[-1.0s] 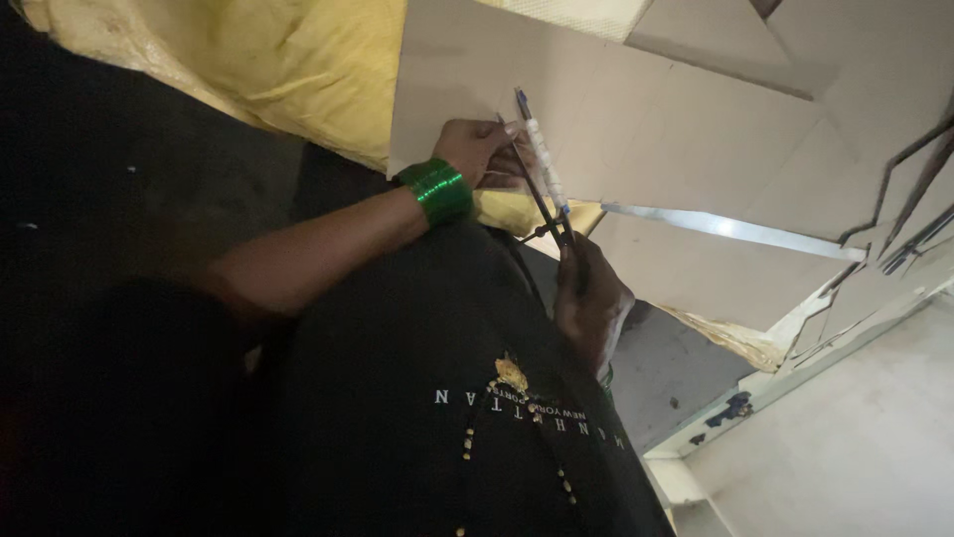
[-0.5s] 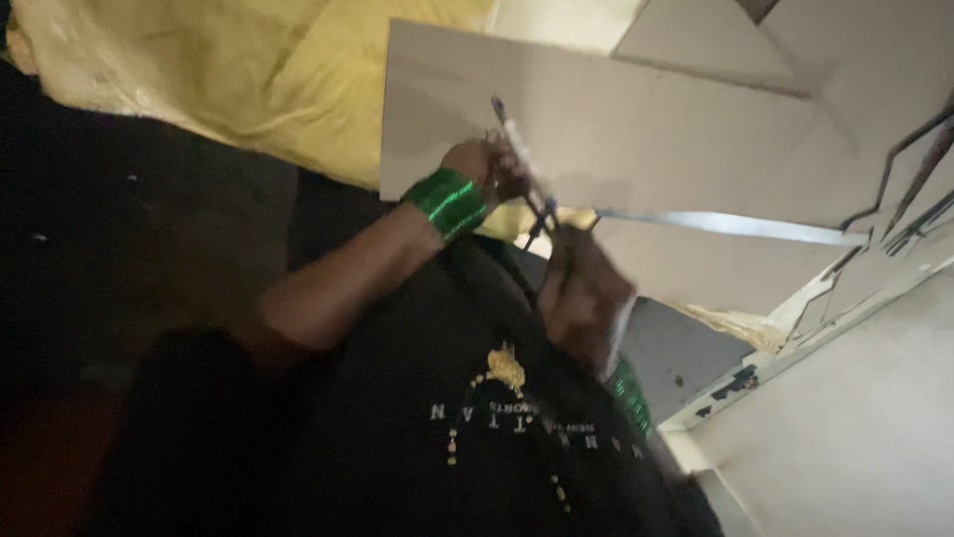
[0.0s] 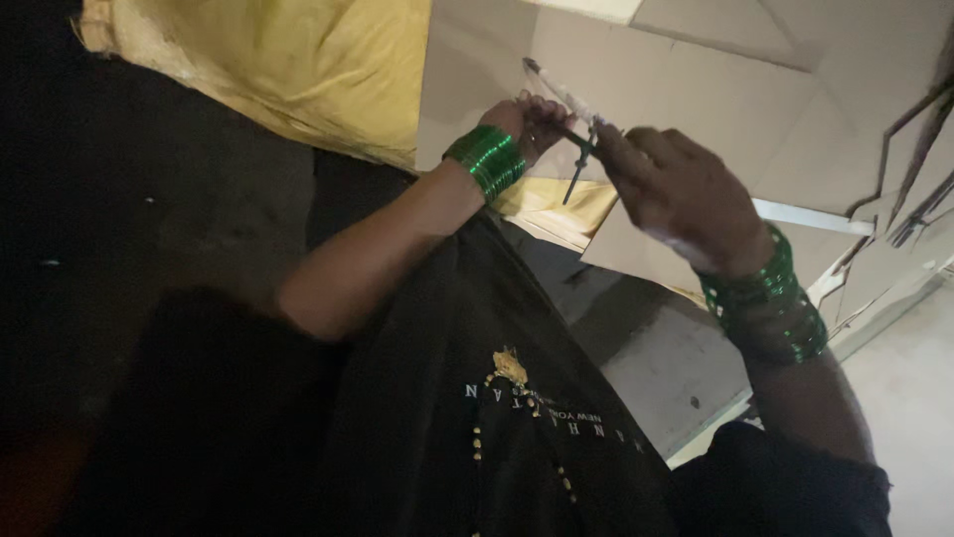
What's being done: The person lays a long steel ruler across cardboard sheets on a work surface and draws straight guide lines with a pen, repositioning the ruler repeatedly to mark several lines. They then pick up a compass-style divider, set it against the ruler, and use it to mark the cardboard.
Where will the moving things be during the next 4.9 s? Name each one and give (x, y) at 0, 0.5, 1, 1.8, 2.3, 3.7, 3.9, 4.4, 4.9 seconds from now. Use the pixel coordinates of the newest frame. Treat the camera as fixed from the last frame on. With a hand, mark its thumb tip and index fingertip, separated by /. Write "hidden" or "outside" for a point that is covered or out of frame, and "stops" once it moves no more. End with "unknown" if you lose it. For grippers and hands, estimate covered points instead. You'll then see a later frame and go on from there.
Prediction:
compass divider with white pen: (578, 125) (600, 131) (557, 149) (571, 129) (612, 109) (738, 177) (763, 174) (733, 163) (780, 151)
long brown cardboard piece: (626, 90) (626, 90) (626, 90) (626, 90) (626, 90) (803, 115) (941, 255) (676, 179) (702, 148)
left hand: (531, 72)/(545, 92) (535, 80)/(555, 101) (532, 118)/(543, 117) (550, 102)/(562, 106) (387, 92)/(392, 61) outside outside (524, 241)/(516, 223) (548, 221)/(532, 201)
right hand: (631, 182)/(612, 143) (618, 185)/(613, 152) (550, 177)/(562, 178) (565, 162)/(574, 150) (642, 116)/(669, 143) (740, 188)/(731, 173) (753, 194)/(739, 184) (732, 192)/(741, 170) (782, 189)/(791, 158)

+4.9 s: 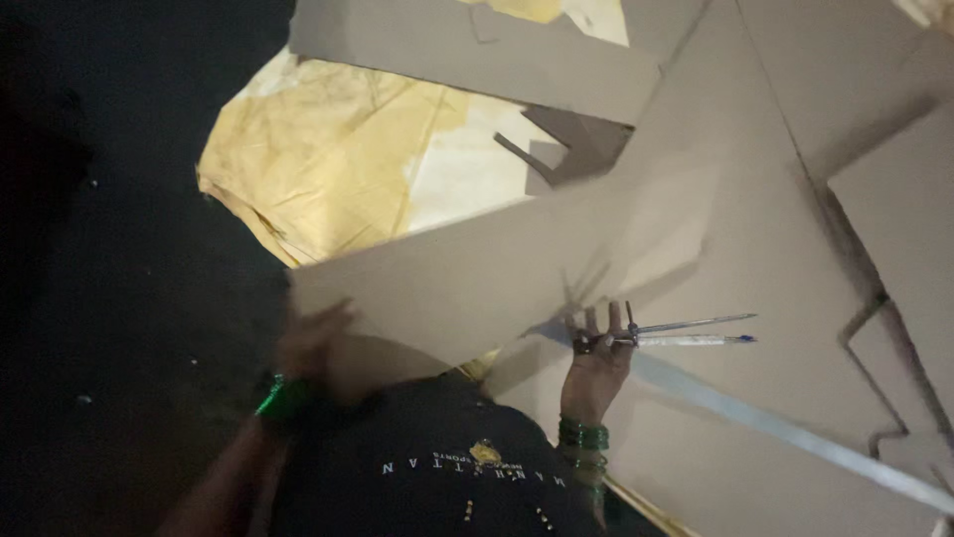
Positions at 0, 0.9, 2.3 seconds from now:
compass divider with white pen: (660, 334) (491, 300) (506, 237)
long steel ruler: (775, 428) (775, 428) (756, 494)
left hand: (347, 308)/(348, 299) outside (474, 310)/(474, 273)
right hand: (618, 334)/(627, 310) (481, 326)/(478, 330) (666, 441)/(670, 433)

